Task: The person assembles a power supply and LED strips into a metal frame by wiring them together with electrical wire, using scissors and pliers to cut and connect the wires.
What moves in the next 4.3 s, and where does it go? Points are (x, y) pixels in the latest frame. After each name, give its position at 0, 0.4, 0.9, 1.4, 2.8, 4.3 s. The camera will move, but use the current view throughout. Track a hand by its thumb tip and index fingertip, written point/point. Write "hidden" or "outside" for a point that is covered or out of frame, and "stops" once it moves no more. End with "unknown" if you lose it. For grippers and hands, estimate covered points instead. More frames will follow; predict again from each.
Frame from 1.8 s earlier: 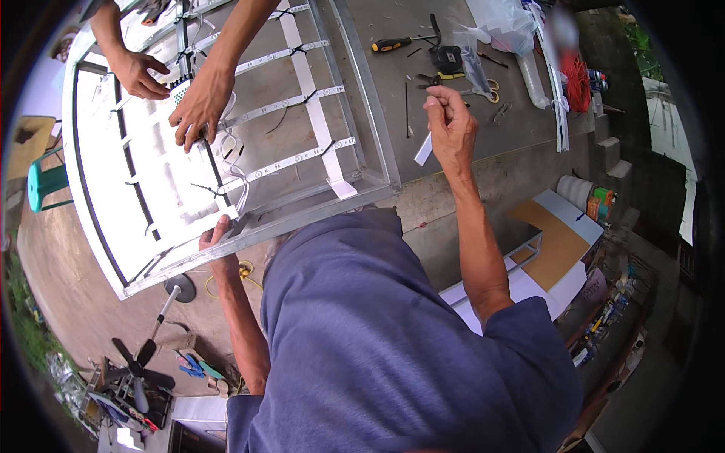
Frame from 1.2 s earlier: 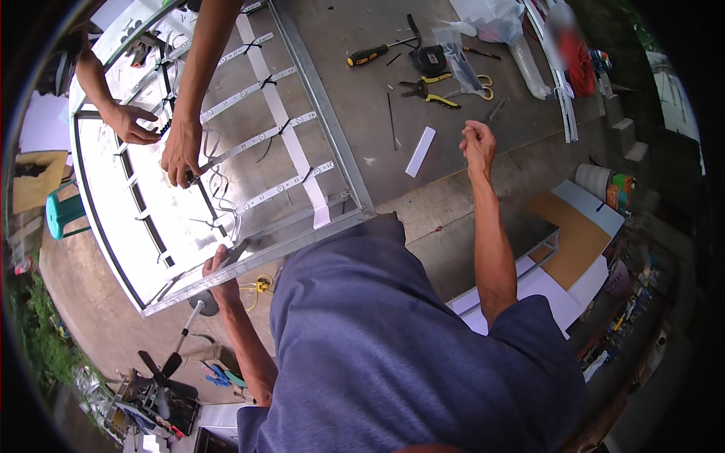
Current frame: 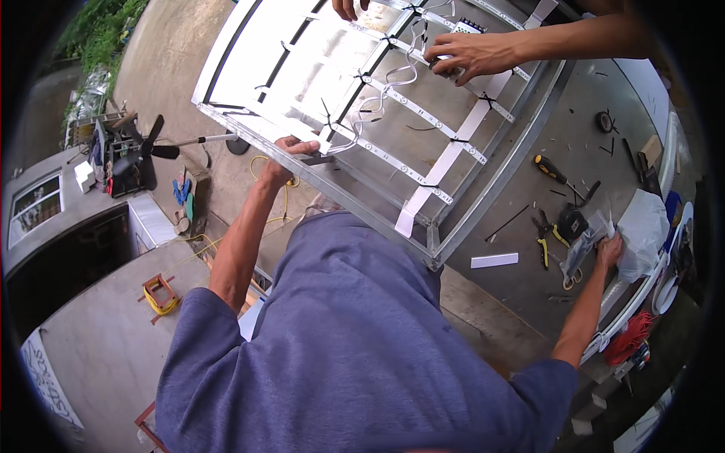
white glue bottle with thin nozzle: (609, 232) (616, 258) (403, 169) (366, 141) (362, 138) (380, 146)
left hand: (314, 143)/(313, 146) (319, 143)/(317, 146) (326, 142)/(327, 133) (332, 150)/(327, 134) stops
right hand: (607, 237)/(616, 228) (619, 248)/(627, 251) (413, 186)/(425, 161) (386, 162)/(390, 143) (385, 163)/(386, 142) (397, 165)/(406, 149)

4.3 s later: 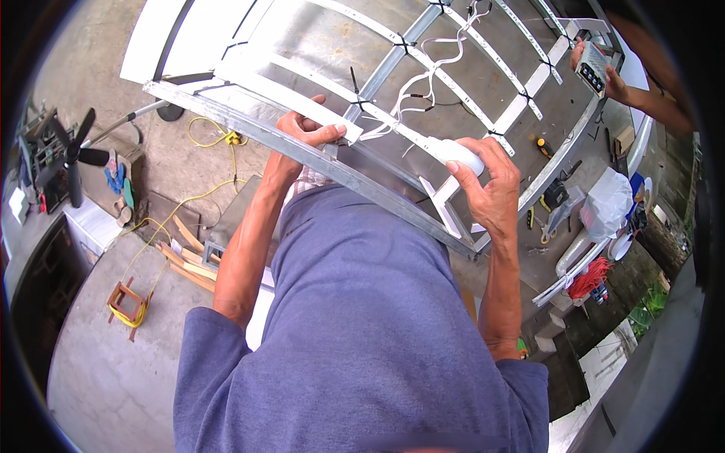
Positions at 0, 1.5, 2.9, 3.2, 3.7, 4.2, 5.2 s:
white glue bottle with thin nozzle: (457, 156) (409, 169) (408, 172) (405, 175) (396, 178) (438, 181) (436, 150)
left hand: (341, 130)/(317, 102) (337, 114)/(342, 116) (337, 114)/(342, 114) (342, 116)/(342, 116) (338, 118)/(341, 113) (339, 122)/(335, 102) (339, 127)/(320, 101)
right hand: (451, 164)/(460, 146) (422, 184)/(415, 167) (422, 189)/(414, 173) (420, 192)/(410, 176) (408, 196)/(402, 189) (436, 188)/(443, 170) (431, 157)/(438, 138)

